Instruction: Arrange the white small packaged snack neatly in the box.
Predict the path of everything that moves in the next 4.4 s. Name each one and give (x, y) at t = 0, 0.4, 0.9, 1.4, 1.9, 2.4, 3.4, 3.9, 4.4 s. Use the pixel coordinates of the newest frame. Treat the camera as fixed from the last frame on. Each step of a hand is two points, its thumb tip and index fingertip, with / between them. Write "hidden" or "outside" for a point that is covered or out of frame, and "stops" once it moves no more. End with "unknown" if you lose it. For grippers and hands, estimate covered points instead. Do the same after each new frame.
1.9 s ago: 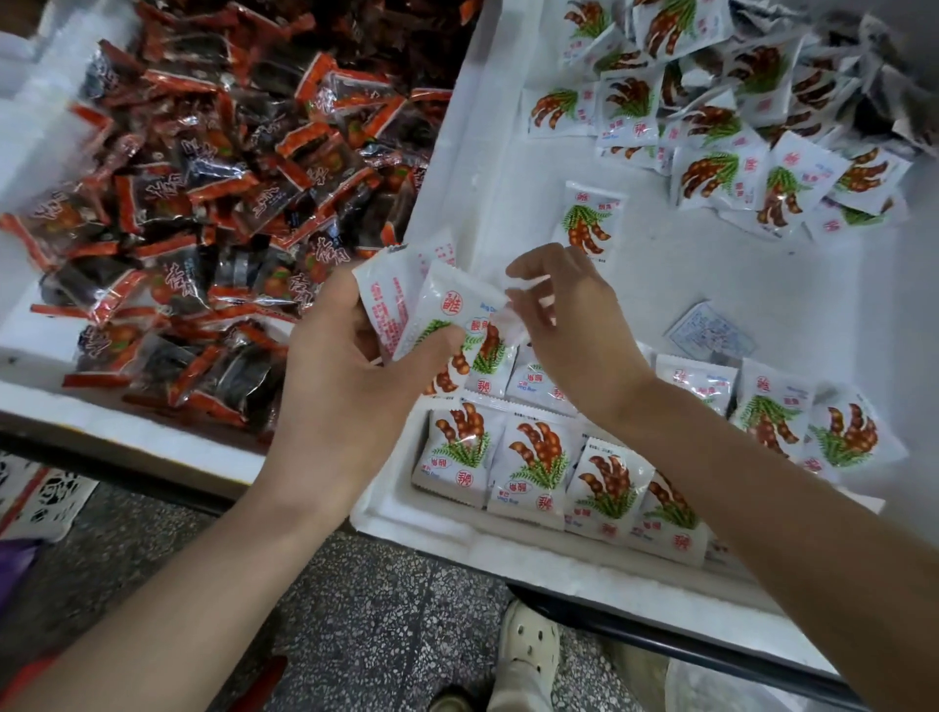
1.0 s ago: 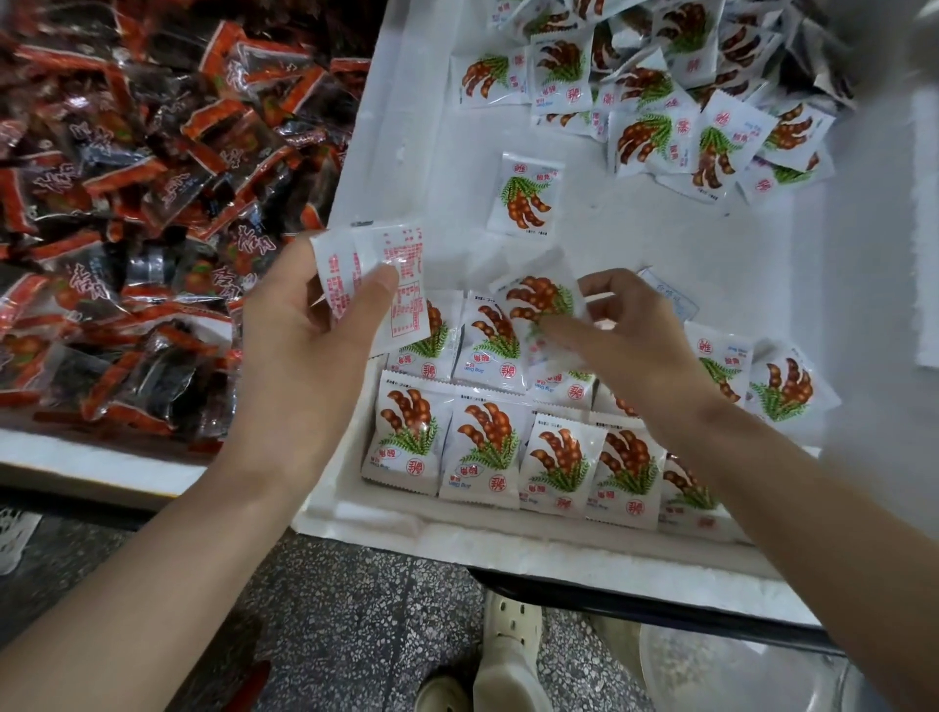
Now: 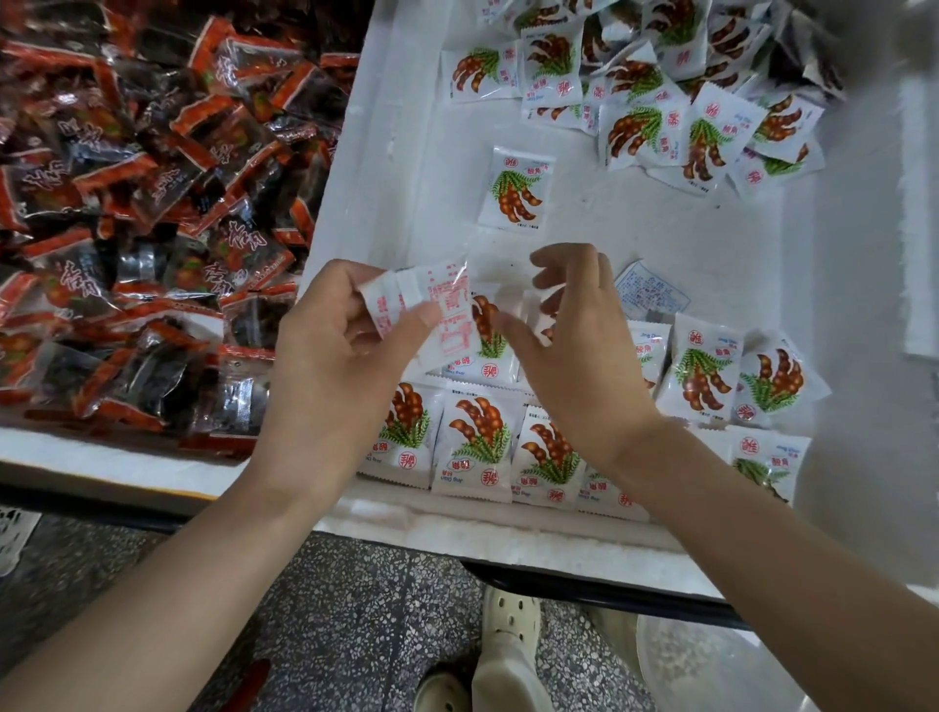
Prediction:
white tamarind snack packet: (425, 308) (552, 389) (569, 351) (602, 321) (561, 347) (558, 356) (558, 356) hidden hidden
white tamarind snack packet: (516, 191) (516, 191) (516, 191) (516, 191) (516, 191) (516, 191) (635, 233) (689, 270) (668, 292)
white tamarind snack packet: (709, 139) (709, 139) (709, 139) (709, 139) (709, 139) (709, 139) (772, 218) (755, 288) (728, 308)
left hand: (439, 303)/(426, 287) (544, 412)/(573, 368) (569, 353)/(558, 306) (485, 361)/(516, 297) (472, 379)/(500, 314) (543, 199)/(519, 134) (659, 191)/(635, 232) (752, 311)/(759, 284) (721, 326)/(734, 293)
right hand: (501, 303)/(518, 282) (567, 328)/(538, 338) (578, 381)/(561, 367) (604, 306)/(612, 297) (579, 334)/(576, 300) (723, 186)/(738, 114) (787, 199)/(799, 193) (826, 315)/(797, 292) (776, 337)/(752, 335)

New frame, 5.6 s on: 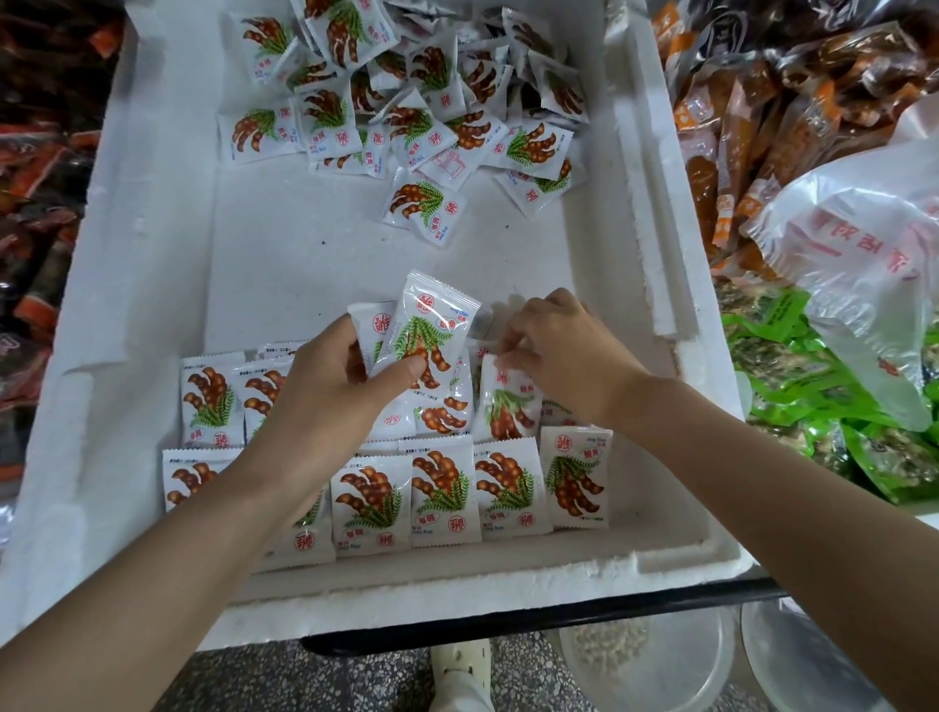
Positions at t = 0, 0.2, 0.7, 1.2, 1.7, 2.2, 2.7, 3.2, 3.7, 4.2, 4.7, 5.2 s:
white tamarind snack packet: (374, 330) (362, 329) (382, 374) (352, 360) (391, 337) (417, 364) (423, 379) (399, 374) (424, 352) (449, 307) (424, 371) (431, 387)
white tamarind snack packet: (427, 338) (416, 330) (437, 373) (431, 331) (504, 343) (562, 375) (553, 378) hidden hidden hidden hidden (548, 360)
left hand: (424, 353)/(423, 318) (414, 350)/(411, 313) (434, 391)/(439, 356) (389, 357)/(386, 336) (412, 339)/(411, 311) (434, 353)/(434, 323) (434, 369)/(436, 338) (406, 365)/(412, 340) (428, 366)/(421, 335) (410, 350)/(387, 296) (381, 426)/(379, 330) (276, 391)/(271, 351)
right hand: (492, 349)/(497, 350) (472, 333)/(473, 334) (490, 323)/(488, 326) (446, 337)/(463, 317) (490, 327)/(510, 303) (578, 354)/(560, 325) (569, 364)/(555, 316) (477, 398)/(475, 338) (498, 373)/(449, 282) (441, 316)/(461, 301) (425, 353)/(401, 333) (423, 338)/(409, 337)

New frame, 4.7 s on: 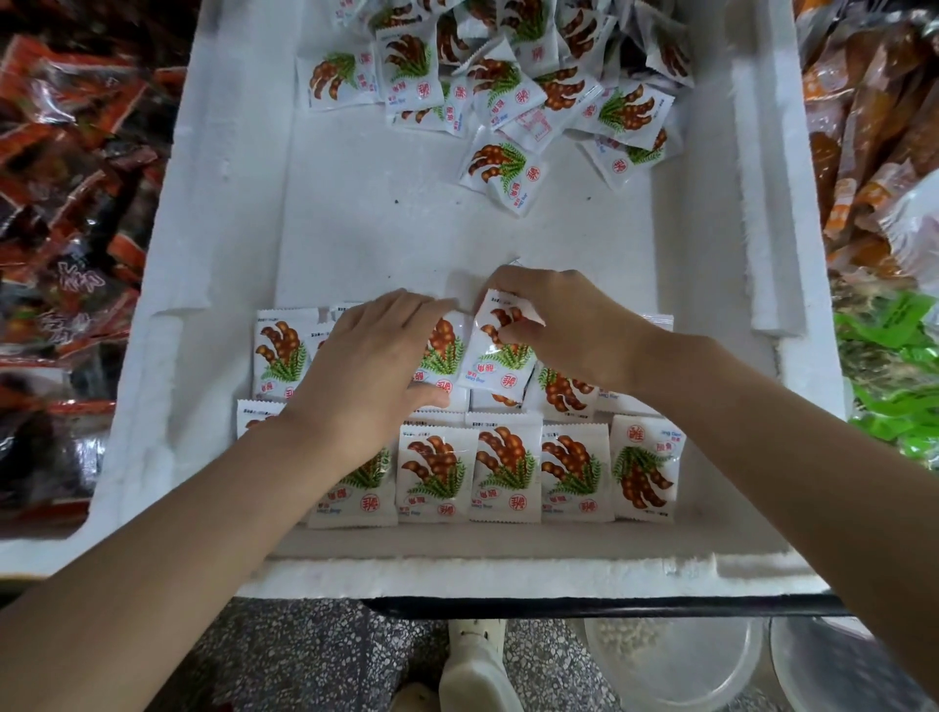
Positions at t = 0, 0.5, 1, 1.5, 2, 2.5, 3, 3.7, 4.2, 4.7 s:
white tamarind snack packet: (349, 359) (351, 360) (367, 347) (364, 344) (364, 344) (364, 344) hidden hidden hidden hidden
white tamarind snack packet: (499, 345) (503, 362) stops
white tamarind snack packet: (502, 170) (502, 170) (502, 170) (502, 170) (516, 195) (515, 177) (503, 188) (464, 186) (451, 223) (330, 204)
white tamarind snack packet: hidden hidden hidden hidden hidden hidden (643, 93) (617, 182) (598, 212) (494, 203)
white tamarind snack packet: hidden hidden hidden hidden hidden hidden (579, 181) (550, 266) (542, 293) (542, 293)
left hand: (447, 396)/(452, 298) (347, 351)/(342, 310) (358, 294)/(362, 300) (449, 203)/(443, 154) (509, 202)/(505, 181) (512, 177)/(494, 178) (510, 193)/(491, 186) (500, 169)/(486, 172) (461, 214)/(462, 199) (320, 202)/(316, 164)
right hand: (500, 326)/(475, 303) (497, 310)/(481, 308) (504, 307)/(491, 306) (508, 192)/(535, 137) (526, 151)/(534, 114) (591, 114)/(668, 22) (590, 153)/(596, 135) (518, 244)/(496, 197) (579, 237)/(622, 182) (471, 222)/(518, 165)

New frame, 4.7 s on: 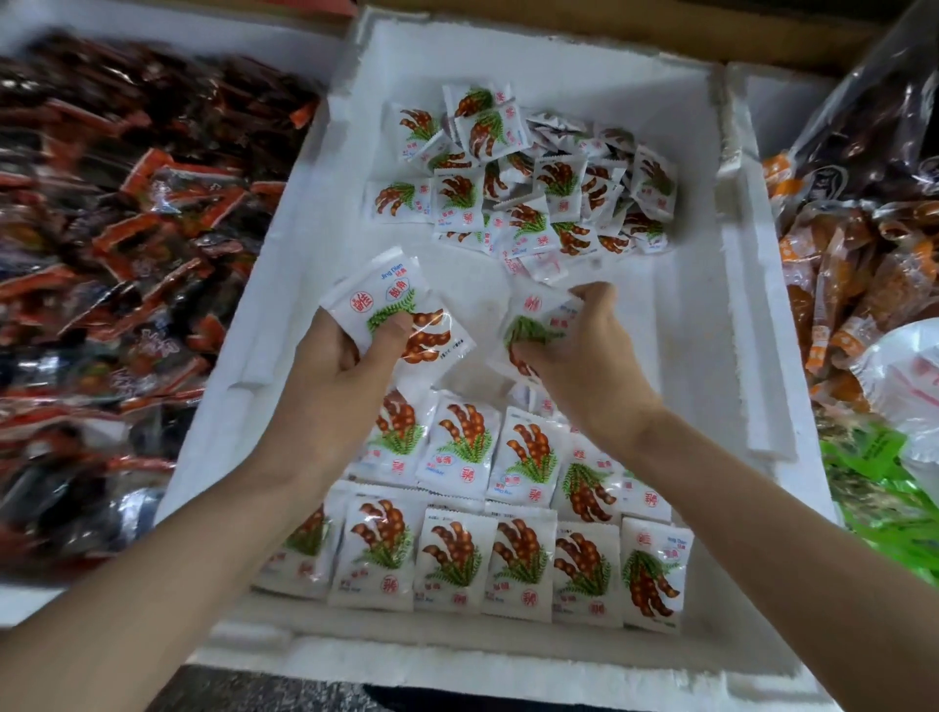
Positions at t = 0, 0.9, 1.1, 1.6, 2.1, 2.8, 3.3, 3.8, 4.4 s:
white tamarind snack packet: (396, 311) (155, 378) (174, 375) (296, 423) (337, 452) hidden hidden hidden hidden
white tamarind snack packet: hidden hidden hidden (214, 427) (149, 436) (210, 486) (375, 490) (392, 426) (390, 432)
white tamarind snack packet: (537, 330) (323, 426) (318, 407) stops
left hand: (395, 313)/(395, 284) (153, 371)/(177, 330) (178, 372)/(205, 331) (292, 415)/(278, 373) (169, 432)/(174, 385) (249, 506)/(261, 456) (411, 491)/(395, 467) (352, 454)/(350, 390) (367, 457)/(371, 392)
right hand: (509, 336)/(552, 296) (330, 368)/(316, 374) (340, 362)/(321, 362) (286, 413)/(286, 416) (357, 449)/(343, 440) (279, 448)/(282, 419) (362, 524)/(365, 450) (400, 392)/(412, 390) (438, 398)/(445, 362)

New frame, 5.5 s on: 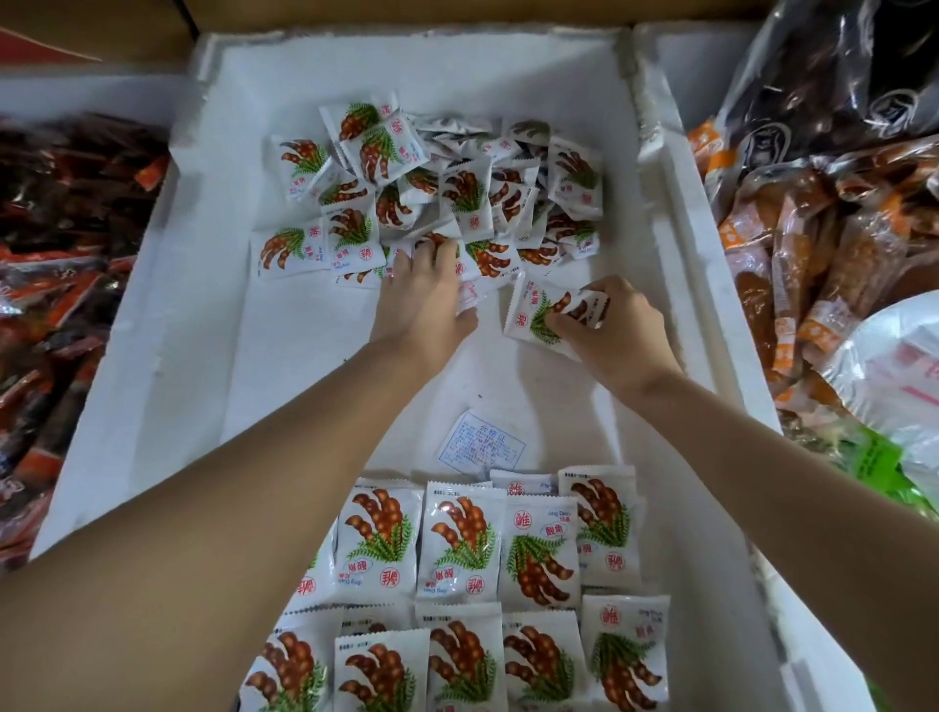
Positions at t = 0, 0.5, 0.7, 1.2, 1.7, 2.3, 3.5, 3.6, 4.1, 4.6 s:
white tamarind snack packet: (555, 316) (550, 333) (516, 375) (293, 664) outside (268, 696) stops
white tamarind snack packet: (437, 242) (430, 344) (377, 383) (169, 508) (169, 607) (395, 678) (382, 685) stops
white tamarind snack packet: hidden hidden (444, 370) (444, 370) (444, 370) (444, 370) (448, 385) (440, 390) (354, 345) (308, 370)
white tamarind snack packet: hidden (488, 269) (488, 269) (488, 269) (488, 269) (488, 269) (488, 269) (471, 274) (446, 295) (418, 328)
left hand: (468, 306)/(445, 240) (405, 334)/(407, 322) (343, 349)/(342, 359) (142, 453)/(138, 468) (164, 583)/(160, 551) (306, 710)/(320, 581) (443, 396)/(430, 350) (440, 384)/(418, 355) (340, 350)/(322, 336) (313, 369)/(302, 352)
right hand: (554, 308)/(582, 289) (545, 328)/(574, 308) (517, 356)/(523, 349) (257, 644)/(271, 584) (232, 661)/(255, 565) (363, 642)/(376, 647) (492, 267)/(518, 248) (491, 263)/(505, 265) (433, 318)/(456, 266) (412, 341)/(440, 351)

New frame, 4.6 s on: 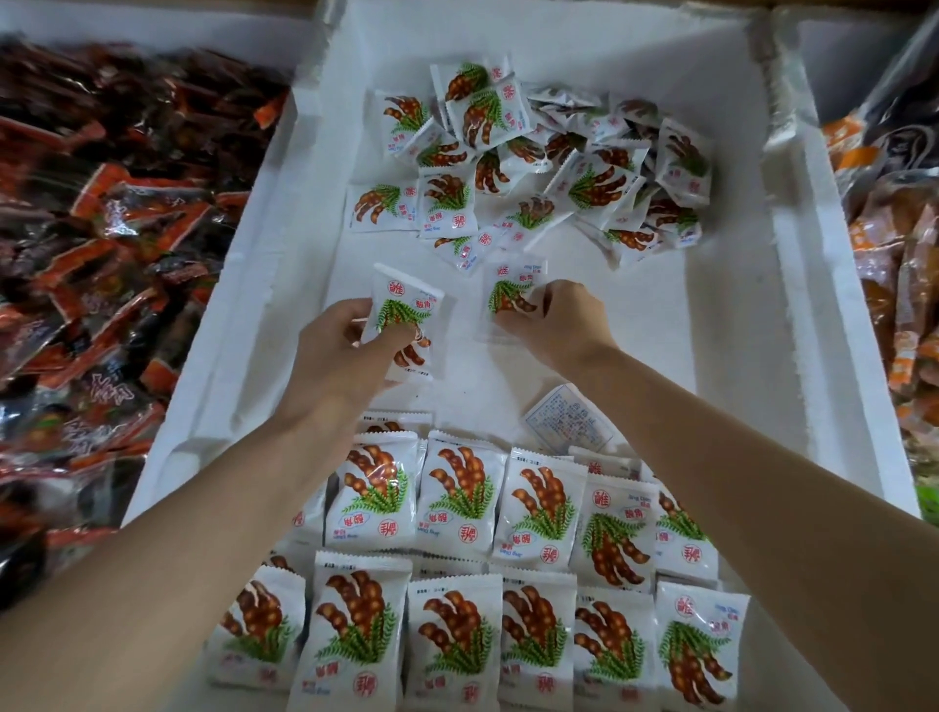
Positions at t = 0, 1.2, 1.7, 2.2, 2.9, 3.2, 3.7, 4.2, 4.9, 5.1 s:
white tamarind snack packet: (401, 323) (442, 495) (480, 531) (636, 608) (631, 652) (631, 652) (631, 652) hidden hidden hidden
white tamarind snack packet: (514, 295) (552, 634) (544, 646) (544, 646) (544, 646) (544, 646) (544, 646) hidden hidden hidden
pile of white snack packets: (531, 161) (531, 161) (531, 161) (531, 161) (531, 161) (531, 161) (531, 161) (516, 173) (511, 258) (502, 269)
left hand: (409, 322)/(400, 304) (458, 495)/(446, 471) (505, 549)/(498, 499) (606, 593)/(615, 538) (503, 550)/(505, 458) (446, 446)/(442, 387) (458, 334)/(452, 290) (489, 178)/(483, 131) (502, 166)/(492, 152) (495, 138)/(482, 91)
right hand: (500, 309)/(530, 322) (535, 586)/(516, 537) (523, 604)/(524, 500) (635, 584)/(633, 566) (569, 563)/(552, 468) (436, 488)/(439, 401) (525, 318)/(528, 256) (598, 169)/(637, 120) (566, 161)/(598, 106) (515, 150)/(543, 105)

